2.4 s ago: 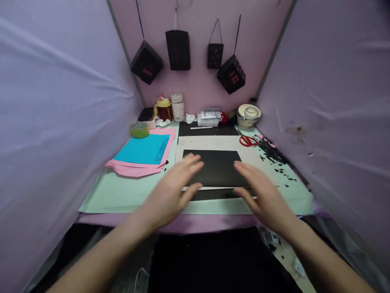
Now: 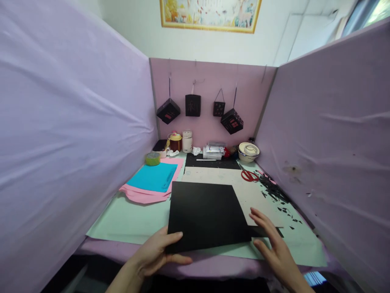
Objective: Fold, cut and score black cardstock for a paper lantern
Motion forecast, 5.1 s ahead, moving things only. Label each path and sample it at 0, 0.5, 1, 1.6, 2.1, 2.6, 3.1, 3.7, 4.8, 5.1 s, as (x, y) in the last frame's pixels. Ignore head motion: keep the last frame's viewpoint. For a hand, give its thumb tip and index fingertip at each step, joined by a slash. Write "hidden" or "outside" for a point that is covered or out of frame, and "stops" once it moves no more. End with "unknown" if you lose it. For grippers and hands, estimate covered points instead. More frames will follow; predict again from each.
black cardstock sheet: (206, 214) (211, 190) (205, 186) (212, 193) (211, 188) (212, 187) (215, 183) (215, 197) (222, 188) (223, 191)
left hand: (183, 232)/(188, 222) (190, 206)/(197, 199) (173, 188)/(192, 193) (191, 179)/(199, 182) (190, 180)/(197, 186) (194, 203)/(199, 189) (192, 200)/(196, 188) (193, 195)/(194, 182) (194, 193)/(194, 187) (193, 193)/(194, 186)
right hand: (252, 235)/(251, 216) (234, 185)/(241, 164) (244, 202)/(237, 200) (226, 206)/(223, 208) (218, 201)/(220, 203) (219, 199)/(220, 201) (239, 193)/(239, 185) (236, 193)/(236, 191) (238, 200)/(236, 195) (239, 200)/(237, 197)

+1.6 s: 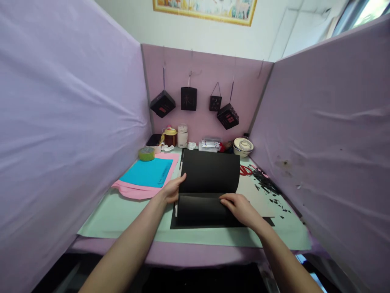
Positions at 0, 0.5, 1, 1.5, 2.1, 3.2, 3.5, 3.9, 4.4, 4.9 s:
black cardstock sheet: (209, 188) (208, 183) (209, 182) (212, 178) (212, 191) (219, 182) (220, 186) (221, 183) (222, 187) (219, 167)
left hand: (188, 174)/(196, 178) (187, 176)/(194, 181) (191, 198)/(196, 184) (189, 195)/(193, 183) (190, 190)/(190, 177) (191, 188)/(191, 182) (191, 188)/(191, 181) (190, 190)/(191, 182) (189, 194)/(191, 185) (179, 169)/(188, 174)
right hand: (223, 200)/(219, 202) (215, 195)/(216, 198) (215, 193)/(217, 195) (236, 187)/(235, 179) (232, 187)/(232, 186) (234, 194)/(232, 190) (235, 194)/(233, 191) (236, 194)/(234, 191) (238, 195)/(234, 189) (248, 184)/(240, 183)

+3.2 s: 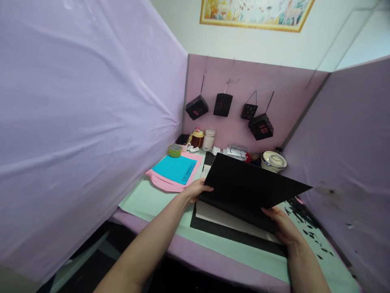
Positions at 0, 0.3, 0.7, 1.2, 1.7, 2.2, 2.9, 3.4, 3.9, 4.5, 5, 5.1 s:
black cardstock sheet: (246, 192) (247, 196) (248, 194) (249, 198) (248, 177) (230, 168) (244, 174) (245, 176) (242, 174) (239, 171) (231, 164) (232, 164)
left hand: (216, 191)/(215, 185) (215, 190)/(215, 184) (215, 192)/(215, 185) (213, 196)/(216, 187) (207, 169)/(214, 176) (224, 170)/(224, 168) (243, 198)/(243, 189) (243, 198)/(241, 185) (241, 199)/(239, 188) (240, 193)/(235, 184) (236, 187)/(233, 175) (236, 187)/(233, 176)
right hand: (261, 209)/(258, 204) (262, 210)/(259, 206) (263, 209)/(260, 206) (265, 211)/(260, 204) (280, 202)/(269, 199) (247, 195)/(245, 197) (239, 195)/(244, 181) (243, 196)/(248, 182) (241, 196)/(246, 183) (237, 194)/(243, 179) (229, 186)/(234, 170) (229, 187)/(234, 171)

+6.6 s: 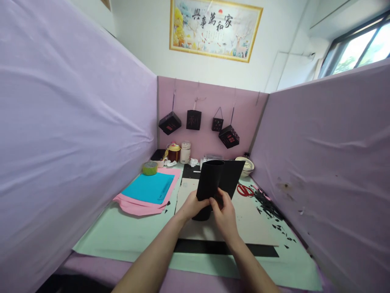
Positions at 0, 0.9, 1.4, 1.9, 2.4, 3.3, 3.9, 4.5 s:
black cardstock sheet: (218, 182) (213, 182) (210, 178) (193, 178) (194, 180) (211, 193) (211, 199) (213, 204)
left hand: (213, 200)/(213, 193) (209, 198)/(210, 193) (208, 195)/(207, 188) (191, 181)/(194, 180) (190, 183)/(195, 181) (186, 195)/(184, 178) (189, 204)/(183, 191) (219, 237)/(220, 209)
right hand: (214, 198)/(215, 189) (211, 198)/(213, 187) (209, 201)/(212, 186) (210, 203)/(216, 195) (211, 199)/(212, 204) (235, 203)/(240, 208) (235, 207)/(240, 212) (235, 209)/(243, 214)

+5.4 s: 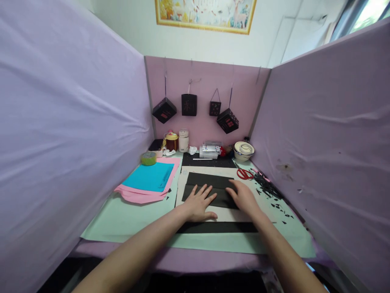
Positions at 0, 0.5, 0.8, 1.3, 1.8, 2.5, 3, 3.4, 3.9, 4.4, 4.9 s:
black cardstock sheet: (211, 190) (212, 190) (213, 190) (212, 190) (211, 190) (212, 190) (213, 190) (212, 191) (214, 191) (216, 193) (212, 182)
left hand: (218, 219)/(219, 195) (219, 219)/(220, 194) (215, 205)/(212, 189) (216, 207)/(209, 188) (214, 206)/(200, 184) (212, 207)/(204, 185) (212, 206)/(202, 185) (213, 207)/(201, 185) (205, 193)/(201, 186) (203, 195)/(197, 181) (195, 183)/(192, 170)
right hand: (228, 188)/(228, 181) (209, 202)/(212, 186) (210, 201)/(212, 187) (210, 201)/(212, 188) (221, 198)/(230, 187) (211, 194)/(209, 183) (212, 194)/(210, 187) (228, 197)/(230, 189) (233, 190)/(238, 186) (234, 184)/(241, 182) (234, 184)/(239, 176)

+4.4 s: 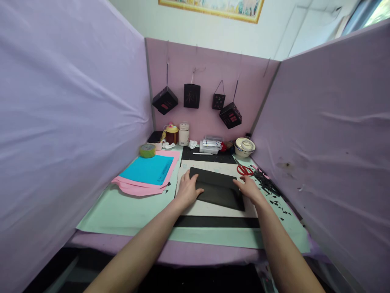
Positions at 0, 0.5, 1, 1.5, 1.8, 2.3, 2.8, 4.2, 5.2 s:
black cardstock sheet: (216, 188) (213, 177) (215, 176) (215, 175) (216, 177) (217, 177) (215, 189) (211, 189) (211, 189)
left hand: (203, 190)/(197, 176) (196, 178)/(193, 165) (197, 182)/(197, 174) (195, 172)/(197, 176) (193, 170)/(196, 175) (193, 170)/(197, 178) (219, 204)/(217, 187) (214, 205)/(207, 188) (209, 203)/(196, 186)
right hand: (234, 180)/(241, 178) (235, 180)/(240, 172) (235, 183)/(235, 177) (242, 178)/(238, 177) (244, 177)/(238, 178) (245, 177)/(239, 178) (241, 179)/(241, 177) (223, 192)/(227, 186) (231, 185)/(237, 178)

